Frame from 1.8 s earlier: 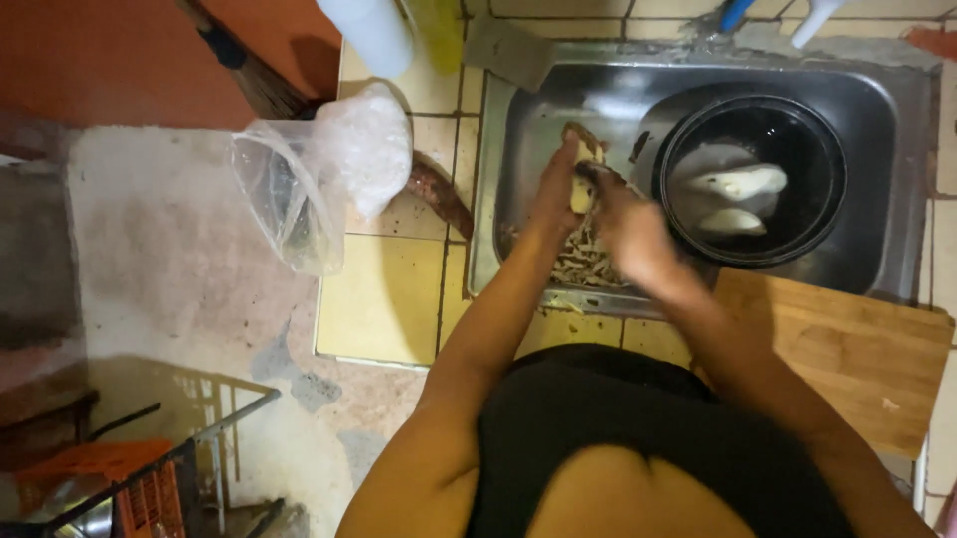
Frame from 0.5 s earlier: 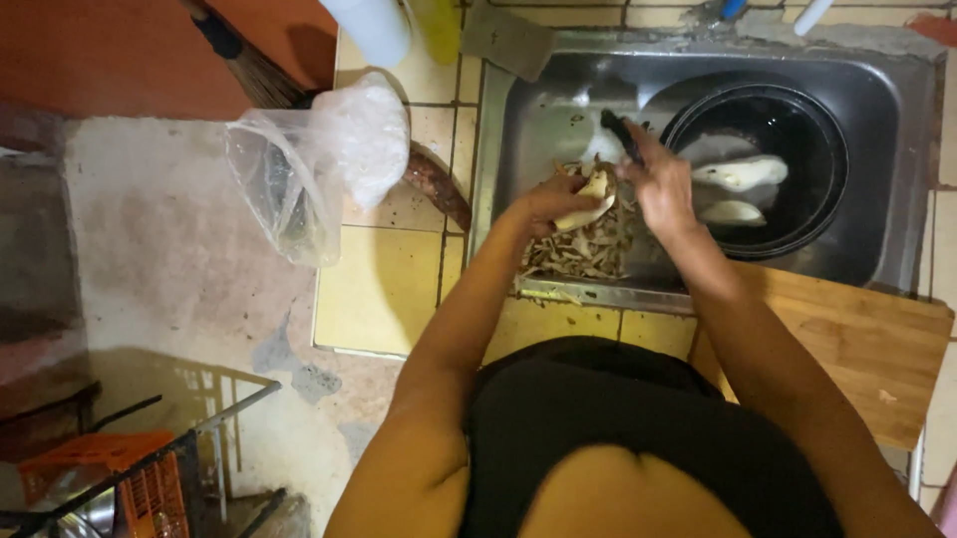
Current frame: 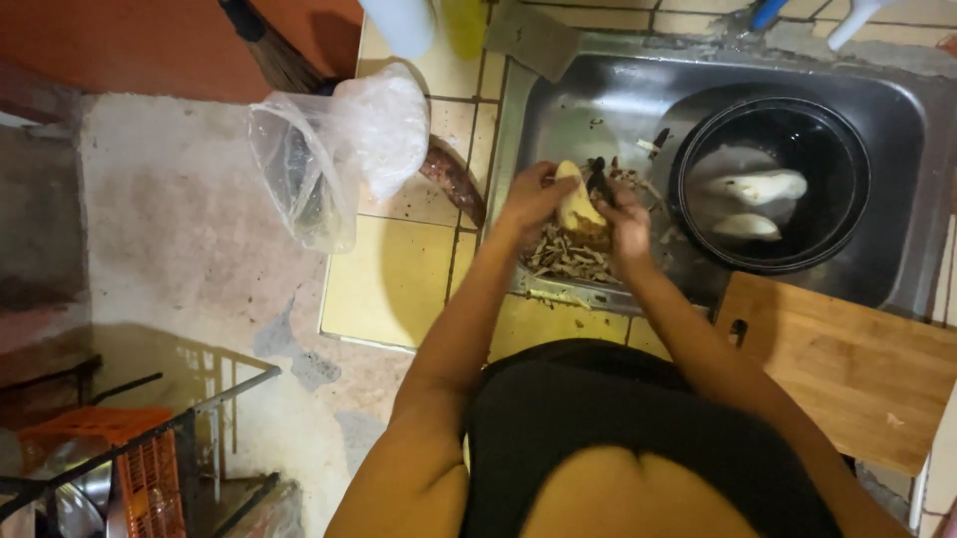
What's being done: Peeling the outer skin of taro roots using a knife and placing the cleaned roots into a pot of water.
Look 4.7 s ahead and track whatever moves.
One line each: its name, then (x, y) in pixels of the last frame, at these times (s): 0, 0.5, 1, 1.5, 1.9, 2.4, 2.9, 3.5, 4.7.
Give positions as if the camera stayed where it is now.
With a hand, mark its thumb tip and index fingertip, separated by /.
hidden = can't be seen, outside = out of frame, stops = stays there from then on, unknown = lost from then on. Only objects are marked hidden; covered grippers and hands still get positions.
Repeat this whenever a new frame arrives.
pale, partly peeled taro root: (579, 205) (576, 199) (580, 177) (583, 179) (577, 178) (577, 188) (564, 189) (580, 189) (580, 180)
black-handled peeling knife: (601, 182) (605, 192) (595, 189) (589, 180) (595, 184) (617, 208) (575, 251) (598, 181) (583, 203)
left hand: (581, 178)/(571, 173) (565, 157)/(589, 175) (593, 132)/(591, 160) (595, 131)/(588, 158) (580, 129)/(581, 156) (576, 157)/(592, 168) (564, 150)/(574, 173) (569, 143)/(582, 163) (576, 136)/(591, 159)
right hand: (593, 201)/(597, 182) (608, 221)/(605, 190) (593, 227)/(588, 191) (601, 217)/(592, 182) (598, 217)/(591, 177) (618, 235)/(614, 210) (589, 270)/(582, 240) (599, 214)/(598, 178) (592, 243)/(587, 211)

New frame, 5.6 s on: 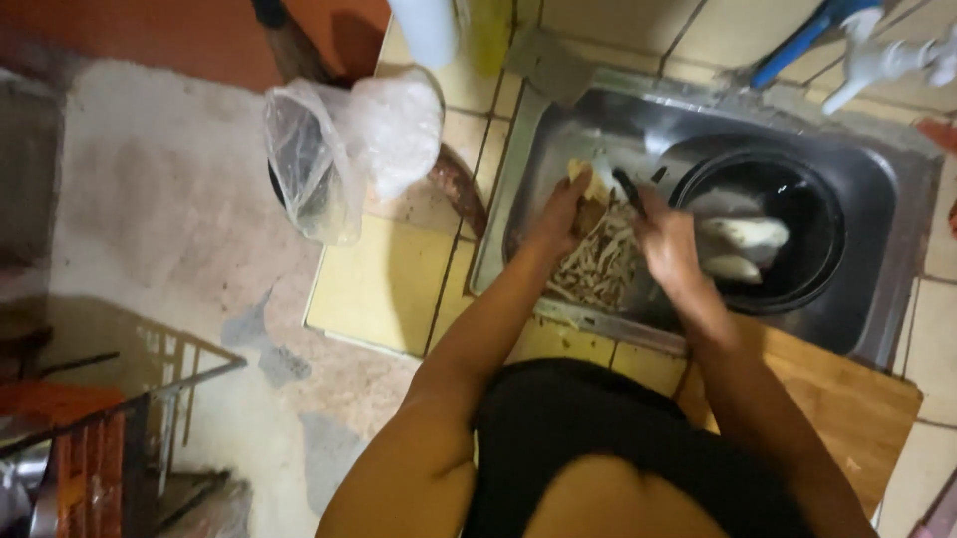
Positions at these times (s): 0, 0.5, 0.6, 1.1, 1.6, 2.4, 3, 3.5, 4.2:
black-handled peeling knife: (630, 191) (619, 204) (600, 207) (583, 224) (630, 195) (629, 214) (616, 225) (599, 241) (594, 257)
left hand: (591, 168)/(582, 183) (592, 155)/(590, 175) (588, 154)/(583, 174) (573, 157)/(577, 169) (591, 177)/(599, 199) (594, 176)/(606, 191) (594, 172)/(620, 186) (601, 169)/(611, 191) (581, 172)/(589, 184)
right hand: (625, 222)/(622, 191) (616, 236)/(614, 206) (608, 240)/(603, 209) (589, 253)/(589, 216) (625, 218)/(624, 194) (610, 241)/(614, 213) (601, 250)/(604, 214) (595, 267)/(596, 234) (600, 291)/(597, 260)

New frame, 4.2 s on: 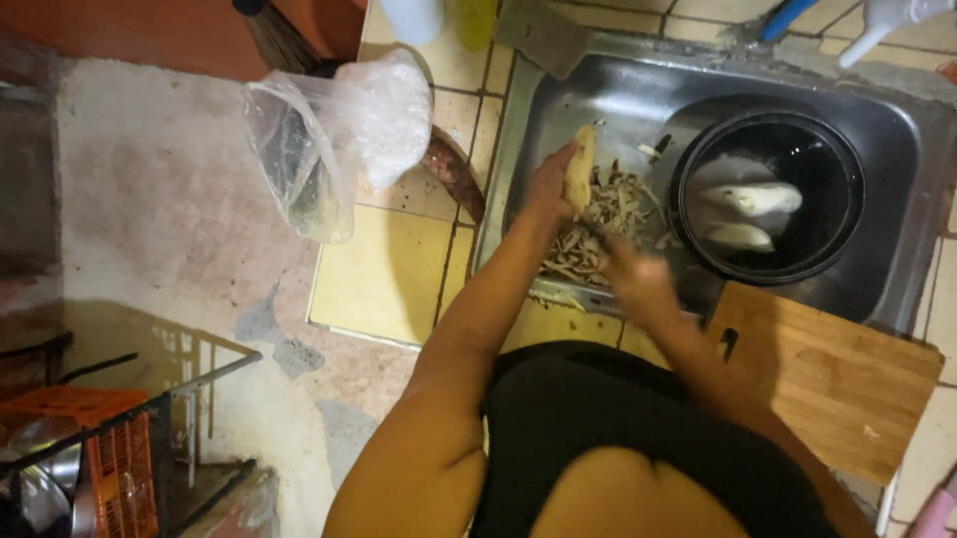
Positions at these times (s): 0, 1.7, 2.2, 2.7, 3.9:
pale, partly peeled taro root: (579, 169) (585, 199) (607, 191) (619, 183) hidden
black-handled peeling knife: (595, 233) (603, 294) stops
left hand: (580, 144)/(589, 156) (586, 171)/(601, 193) (626, 168)/(639, 146) (618, 209)/(610, 188) (609, 157)/(607, 176)
right hand: (603, 269)/(599, 237) (720, 225)/(720, 224) (600, 188)/(607, 156) (625, 175)/(627, 166) (610, 193)/(612, 175)

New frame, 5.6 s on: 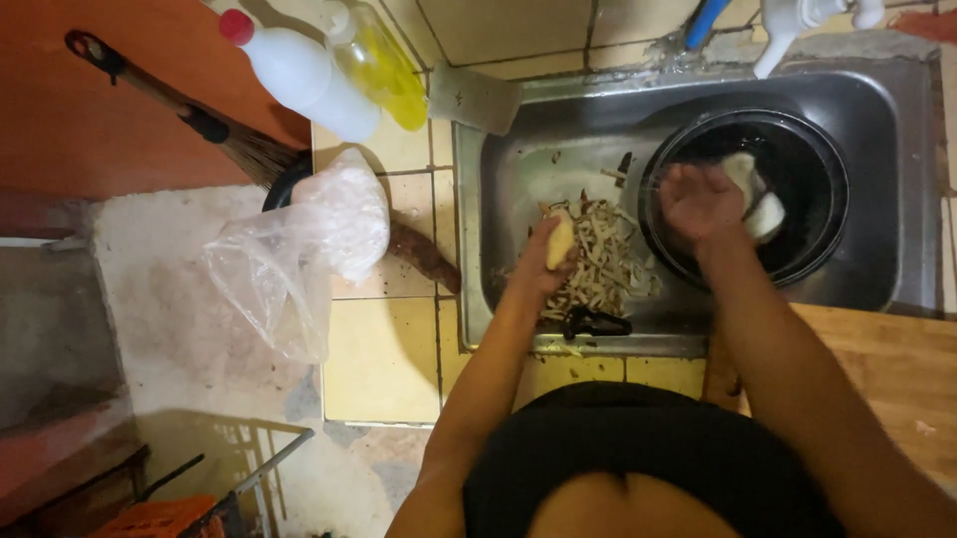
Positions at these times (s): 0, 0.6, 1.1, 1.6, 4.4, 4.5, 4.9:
pale, partly peeled taro root: (559, 239) (607, 227) (644, 187) hidden hidden hidden hidden
black-handled peeling knife: (595, 323) (595, 323) hidden hidden hidden hidden (600, 293)
left hand: (558, 214)/(568, 226) (588, 205)/(595, 214) (643, 264)/(638, 217) (447, 254)/(406, 251) unknown
right hand: (713, 170)/(691, 166) (600, 159)/(594, 154) (654, 171)/(635, 174) (749, 46)/(752, 17) (635, 293)/(652, 287) (624, 292)/(642, 284) (616, 279)/(626, 263)

